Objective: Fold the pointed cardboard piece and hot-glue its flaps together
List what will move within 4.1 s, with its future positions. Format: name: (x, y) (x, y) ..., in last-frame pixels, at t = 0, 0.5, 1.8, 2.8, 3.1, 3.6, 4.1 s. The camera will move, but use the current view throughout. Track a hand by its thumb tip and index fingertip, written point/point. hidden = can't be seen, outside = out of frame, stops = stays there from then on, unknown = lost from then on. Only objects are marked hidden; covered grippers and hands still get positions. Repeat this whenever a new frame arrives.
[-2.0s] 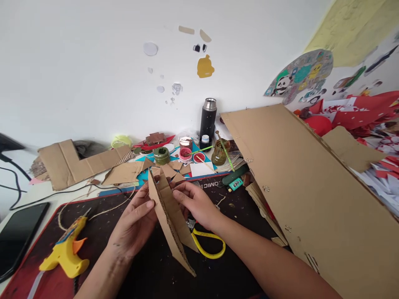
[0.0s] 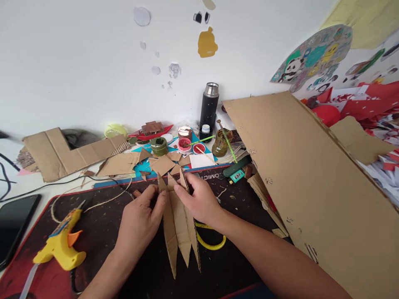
pointed folded cardboard piece: (178, 222) (181, 225) (178, 229) (183, 235) (184, 236) (182, 233) (176, 228)
left hand: (164, 192)/(162, 199) (166, 193)/(161, 203) (157, 189)/(156, 191) (172, 191)/(170, 200) (173, 190)/(172, 198) (173, 196)/(168, 196) (165, 192)/(162, 200)
right hand: (175, 186)/(174, 189) (175, 187)/(175, 189) (172, 193)/(180, 196) stops

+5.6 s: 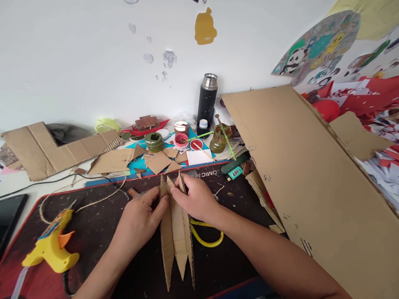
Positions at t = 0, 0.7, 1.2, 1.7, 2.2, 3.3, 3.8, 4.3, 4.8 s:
pointed folded cardboard piece: (176, 229) (175, 228) (172, 227) (171, 224) (167, 225) (172, 229) (172, 226) (173, 231) (174, 231)
left hand: (168, 195)/(162, 206) (167, 193)/(168, 200) (166, 197)/(167, 199) (164, 197)/(165, 199) (162, 194)/(161, 203) (168, 196)/(161, 207) (166, 194)/(165, 203) (167, 194)/(168, 202) (170, 194)/(170, 202)

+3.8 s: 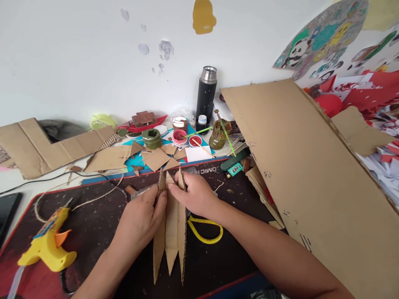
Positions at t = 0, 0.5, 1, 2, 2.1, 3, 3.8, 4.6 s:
pointed folded cardboard piece: (171, 224) (171, 229) (173, 229) (174, 232) (174, 233) (174, 233) (173, 233) (163, 221)
left hand: (164, 192)/(163, 201) (165, 192)/(166, 200) (168, 192)/(169, 199) (170, 193)/(169, 202) (169, 194)/(168, 203) (169, 194)/(172, 200) (170, 191)/(173, 197) (167, 196)/(170, 196)
right hand: (169, 185)/(180, 188) (170, 187)/(182, 189) (172, 186)/(183, 190) (173, 189)/(184, 191) (173, 189)/(184, 191) (174, 189)/(184, 191) (171, 190)/(183, 193) (169, 187)/(168, 189)

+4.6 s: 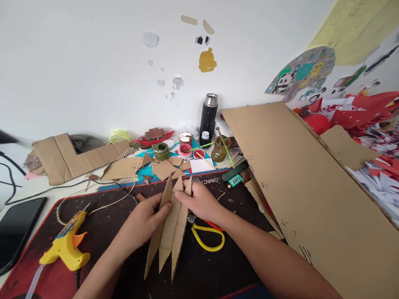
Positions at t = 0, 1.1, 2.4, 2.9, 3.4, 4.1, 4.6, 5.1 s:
pointed folded cardboard piece: (170, 226) (152, 226) outside (6, 278) (78, 201) (22, 133) (69, 123) (118, 204)
yellow hot glue gun: (65, 244) (65, 244) (52, 237) (88, 212) (120, 189) (170, 173) (192, 181) (182, 176)
left hand: (174, 202)/(176, 203) (157, 199)/(164, 201) unknown
right hand: (175, 194)/(174, 196) (172, 184)/(179, 193) (59, 250)/(72, 229) unknown

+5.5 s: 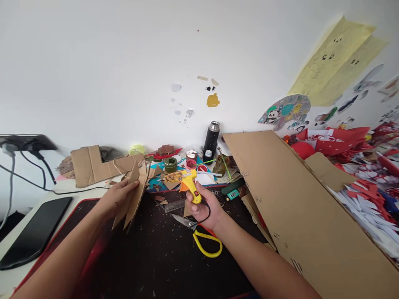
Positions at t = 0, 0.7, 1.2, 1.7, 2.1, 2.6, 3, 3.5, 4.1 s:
pointed folded cardboard piece: (135, 195) (145, 195) (156, 209) (156, 211) (155, 210) (157, 220) (160, 226) (165, 230) (169, 215)
yellow hot glue gun: (190, 183) (198, 186) (197, 193) (198, 191) (194, 186) (193, 186) (191, 188) (189, 191) (195, 188)
left hand: (143, 182)/(141, 183) (150, 182)/(147, 175) (158, 199)/(158, 189) (140, 179)/(161, 189) (143, 180)/(159, 189) (149, 187)/(167, 190) (158, 188)/(171, 195) (161, 189)/(174, 191) (164, 194)/(182, 212)
right hand: (194, 181)/(192, 191) (198, 182)/(193, 191) (192, 192)/(186, 199) (191, 190)/(186, 197) (187, 186)/(181, 194) (186, 184)/(181, 192) (182, 187)/(181, 195) (174, 195)/(180, 203) (184, 186)/(186, 197)

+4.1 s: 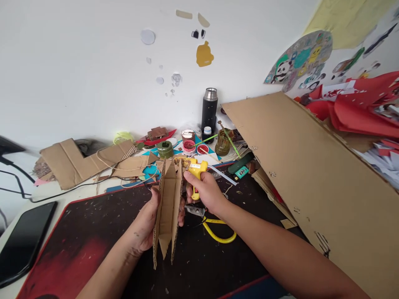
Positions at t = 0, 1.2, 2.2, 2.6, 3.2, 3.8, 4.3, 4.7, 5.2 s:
pointed folded cardboard piece: (168, 209) (162, 206) (166, 219) (164, 226) (162, 228) (166, 225) (179, 193) (178, 198) (179, 199)
yellow hot glue gun: (196, 172) (194, 173) (190, 176) (189, 180) (188, 180) (189, 178) (201, 166) (196, 172) (196, 173)
left hand: (157, 186)/(184, 201) (177, 196)/(178, 195) (178, 206)/(187, 210) (173, 214)/(185, 219) (170, 218)/(185, 218) (177, 215)/(190, 215) (186, 207)/(187, 205) (186, 209)/(191, 212) (184, 202)/(189, 204)
right hand: (182, 172)/(187, 184) (181, 174)/(186, 187) (177, 179)/(183, 193) (175, 187)/(189, 204) (176, 192)/(192, 208) (174, 188)/(188, 206) (188, 167)/(194, 183) (181, 176)/(188, 187) (178, 180)/(186, 192)

